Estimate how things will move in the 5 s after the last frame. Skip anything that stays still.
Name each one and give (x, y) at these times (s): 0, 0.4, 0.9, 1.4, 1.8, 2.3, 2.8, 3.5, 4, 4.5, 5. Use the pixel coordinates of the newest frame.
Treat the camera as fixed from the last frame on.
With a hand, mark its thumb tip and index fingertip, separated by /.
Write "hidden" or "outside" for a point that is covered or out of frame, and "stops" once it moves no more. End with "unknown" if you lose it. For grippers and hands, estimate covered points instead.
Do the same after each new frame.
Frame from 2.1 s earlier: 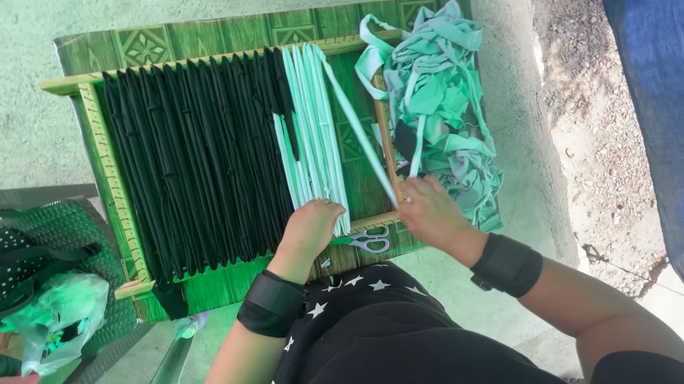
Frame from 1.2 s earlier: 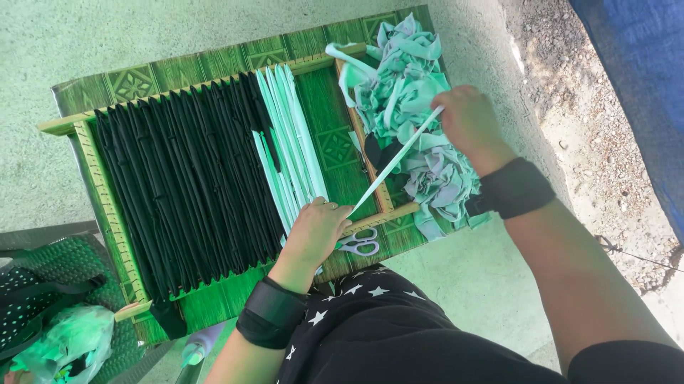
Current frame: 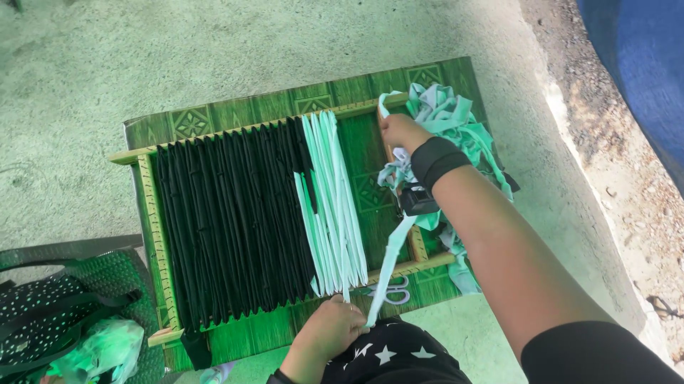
long pale mint fabric strip: (389, 261) (382, 251) (393, 237) (400, 249) (399, 271) (392, 279) (429, 275) (371, 314) (391, 305) (364, 216) (358, 185)
tangled bundle of mint fabric strips: (444, 139) (426, 153) (434, 138) (437, 155) stops
left hand: (366, 333)/(362, 329) (358, 331)/(352, 329) (363, 330)/(356, 328) (367, 337)/(356, 334) (364, 336)/(357, 335) (369, 339)/(365, 337) (368, 331)/(388, 318) (344, 309)/(351, 304) (367, 296)/(368, 295) (368, 284)/(371, 283) (360, 308)/(362, 307)
right hand: (382, 128)/(379, 127) (406, 106)/(402, 102) (446, 107)/(470, 81) (466, 173)/(474, 155) (409, 246)/(417, 241) (410, 279)/(394, 268) (398, 329)/(389, 309) (380, 330)/(390, 329) (411, 317)/(420, 306) (375, 143)/(370, 158) (352, 118)/(342, 116)

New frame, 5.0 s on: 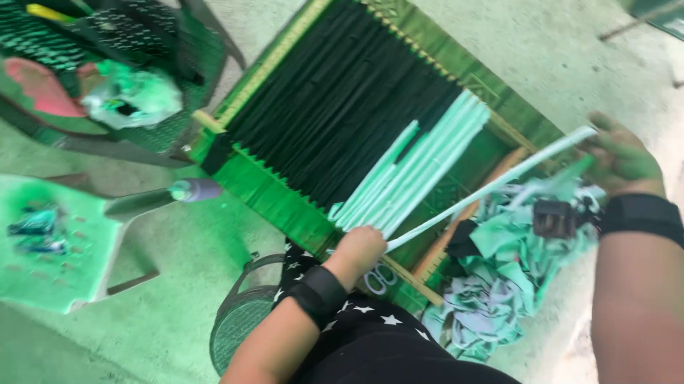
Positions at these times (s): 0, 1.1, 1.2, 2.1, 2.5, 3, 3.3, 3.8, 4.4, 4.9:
long pale mint fabric strip: (492, 187) (451, 174) (448, 177) (491, 186) (466, 199) (435, 206) (442, 214) (419, 216) (440, 247) (429, 243)
tangled bundle of mint fabric strips: (524, 237) (524, 237) (524, 237) (524, 237) (524, 237) (524, 237) (524, 237) (524, 237) (528, 227) (538, 231)
left hand: (374, 253)/(373, 254) (368, 255)/(370, 256) (366, 255)/(369, 255) (369, 257)/(373, 257) (368, 253)/(374, 253) (373, 254)/(377, 252) (370, 256)/(376, 254) (385, 249)/(379, 244) (371, 250)/(372, 242) (378, 246)/(390, 237)
right hand: (558, 143)/(547, 132) (506, 117)/(508, 115) (500, 121)/(501, 122) (482, 243)/(489, 244) (433, 274)/(430, 266) (394, 270)/(400, 263) (414, 285)/(411, 276) (384, 274)/(391, 267) (547, 249)/(541, 238) (481, 245)/(497, 212)

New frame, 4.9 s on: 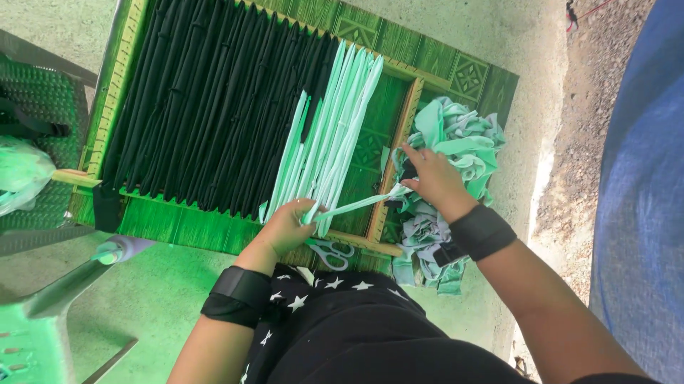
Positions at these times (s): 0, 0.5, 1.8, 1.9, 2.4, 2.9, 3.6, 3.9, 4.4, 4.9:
long pale mint fabric strip: (361, 203) (382, 213) (384, 220) (385, 218) (371, 227) (379, 166) (357, 141) (377, 149) (389, 138) (365, 135)
tangled bundle of mint fabric strips: (454, 144) (468, 143) (445, 136) (445, 136) (445, 136) (436, 108) (457, 103) (444, 131) (451, 133) (456, 144)
left hand: (316, 228)/(325, 214) (320, 231)/(328, 217) (323, 237)/(328, 235) (324, 238)/(328, 236) (324, 234)/(326, 233) (331, 236)/(334, 227) (333, 241)/(331, 231) (331, 241)/(328, 228) stops
right hand: (408, 181)/(408, 145) (523, 115)/(534, 110) (333, 247)/(333, 256) (331, 250)/(333, 255) (397, 231)/(404, 238) (471, 70)/(443, 82) (366, 102)/(355, 101) (405, 102)/(397, 103) (429, 72)/(427, 77) (385, 56)/(391, 56)

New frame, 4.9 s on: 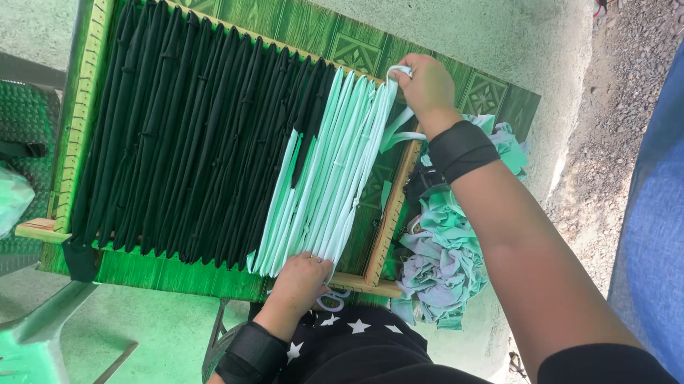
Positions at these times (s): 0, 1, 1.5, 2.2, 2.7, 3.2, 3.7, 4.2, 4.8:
long pale mint fabric strip: (366, 171) (384, 133) (403, 201) (397, 295) (371, 316) (416, 207) (379, 175) (374, 176) (367, 246)
left hand: (325, 292)/(322, 275) (324, 296)/(319, 279) (316, 293)/(316, 286) (332, 297)/(333, 287) (324, 290)/(325, 289) (327, 293)/(323, 292) (328, 292)/(330, 295) (332, 295)/(326, 291) (346, 290)/(355, 282)
right hand: (392, 73)/(399, 72) (383, 152)/(383, 151) (403, 249)/(399, 235) (341, 321)/(337, 316) (391, 349)/(402, 350) (510, 108)/(498, 120) (411, 82)/(417, 83) (396, 158)/(395, 159) (357, 315)/(365, 307)

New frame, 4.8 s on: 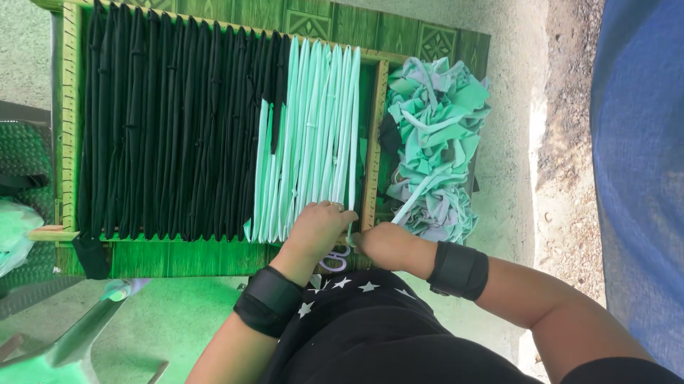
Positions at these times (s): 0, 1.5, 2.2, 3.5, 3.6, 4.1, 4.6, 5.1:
long pale mint fabric strip: (353, 187) (416, 168) (443, 129) (349, 126) (348, 126) (355, 129) stops
tangled bundle of mint fabric strips: (436, 115) (436, 115) (441, 92) (428, 75) stops
left hand: (341, 225)/(348, 219) (336, 237)/(335, 235) (339, 235)/(340, 229) (336, 243)/(337, 237) stops
right hand: (359, 253)/(366, 245) (475, 114)/(479, 106) (514, 48)/(509, 29) (355, 53)/(358, 51) (352, 47)/(356, 43) (358, 47)/(361, 47) (353, 48)/(352, 45) (356, 44)/(357, 46)

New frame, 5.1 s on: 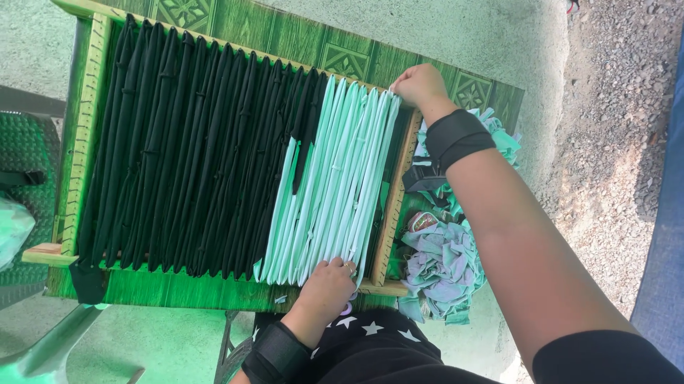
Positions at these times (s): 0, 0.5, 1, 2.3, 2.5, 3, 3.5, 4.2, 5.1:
left hand: (340, 297)/(345, 291) (344, 295)/(346, 290) (343, 292)/(350, 281) (340, 296)/(348, 285) (338, 295)/(348, 283) (337, 296)/(348, 286) (335, 298)/(347, 283) (334, 296)/(350, 279) (333, 293)/(350, 277)
right hand: (394, 87)/(395, 90) (408, 101)/(412, 97) (404, 79)/(412, 76) (417, 78)/(424, 78) (408, 88)/(414, 86) (421, 91)/(420, 89) (406, 137)/(404, 119) (398, 86)/(403, 83) (408, 123)/(405, 111)

